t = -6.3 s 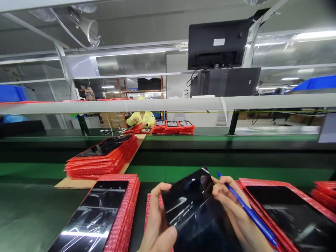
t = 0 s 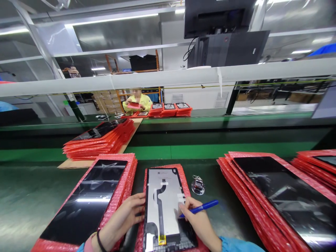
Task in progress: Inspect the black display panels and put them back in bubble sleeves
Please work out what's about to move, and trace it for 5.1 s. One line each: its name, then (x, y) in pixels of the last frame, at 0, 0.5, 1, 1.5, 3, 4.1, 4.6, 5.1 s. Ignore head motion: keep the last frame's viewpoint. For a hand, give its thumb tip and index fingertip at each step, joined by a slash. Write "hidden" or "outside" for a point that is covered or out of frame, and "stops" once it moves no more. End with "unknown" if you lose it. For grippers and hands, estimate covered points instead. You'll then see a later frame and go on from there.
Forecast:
blue pen: (200, 209) (222, 202) (237, 186) (225, 189) (226, 186) hidden (242, 183) (228, 182)
black display panel: (167, 208) (168, 198) (170, 175) (166, 171) (166, 174) hidden (200, 147) (162, 155)
left hand: (147, 200)/(148, 196) (158, 181)/(153, 167) (151, 155)/(141, 141) (150, 157)/(137, 142) (154, 165)/(139, 146) unknown
right hand: (179, 203)/(188, 213) (207, 182)/(199, 180) (201, 170)/(192, 166) (192, 171)/(200, 183) (193, 167)/(204, 177) unknown

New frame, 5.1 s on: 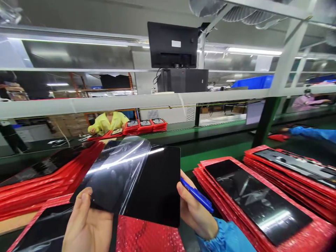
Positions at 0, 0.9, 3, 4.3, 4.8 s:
blue pen: (197, 195) (195, 218) (200, 232) (222, 218) (217, 195)
black display panel: (134, 183) (119, 186) (138, 211) (143, 222) (161, 209)
left hand: (90, 188)/(92, 187) (67, 196)/(72, 192) (101, 198)/(97, 209) unknown
right hand: (177, 183)/(170, 164) (164, 226)/(154, 186) (158, 251)/(154, 221) (192, 225)/(196, 237) (196, 186)/(205, 182)

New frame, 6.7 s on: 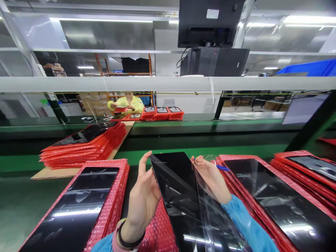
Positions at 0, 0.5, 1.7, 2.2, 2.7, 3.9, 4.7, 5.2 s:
blue pen: (219, 167) (223, 168) (199, 182) (209, 191) (195, 227) (202, 224) (191, 225) (197, 213)
black display panel: (186, 204) (187, 204) (189, 194) (189, 194) (168, 218) hidden (102, 184) (102, 184)
red bubble sleeve: (160, 230) (160, 230) (160, 230) (160, 230) (174, 216) hidden (106, 183) (106, 183)
right hand: (195, 157)/(201, 159) (195, 155)/(199, 156) (187, 177)/(186, 177) (196, 182)/(196, 174) (185, 223)/(178, 222) (190, 207)/(179, 199) (174, 224)/(181, 231) (178, 207)/(184, 218)

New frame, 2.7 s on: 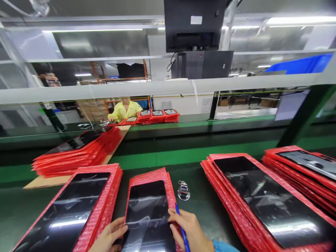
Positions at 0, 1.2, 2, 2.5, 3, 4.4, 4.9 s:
blue pen: (182, 228) (187, 225) (178, 227) (184, 215) (195, 213) (212, 192) (210, 198)
black display panel: (149, 219) hidden (73, 188) stops
red bubble sleeve: (151, 217) hidden (73, 187) stops
black display panel: hidden (149, 219) (149, 219) (151, 222) (151, 217) (142, 174) (146, 175)
right hand: (173, 225)/(166, 225) (175, 208)/(168, 200) (162, 227)/(169, 234) (165, 209)/(172, 220) (176, 202)/(171, 214) (180, 179)/(174, 168) (176, 176)/(183, 187)

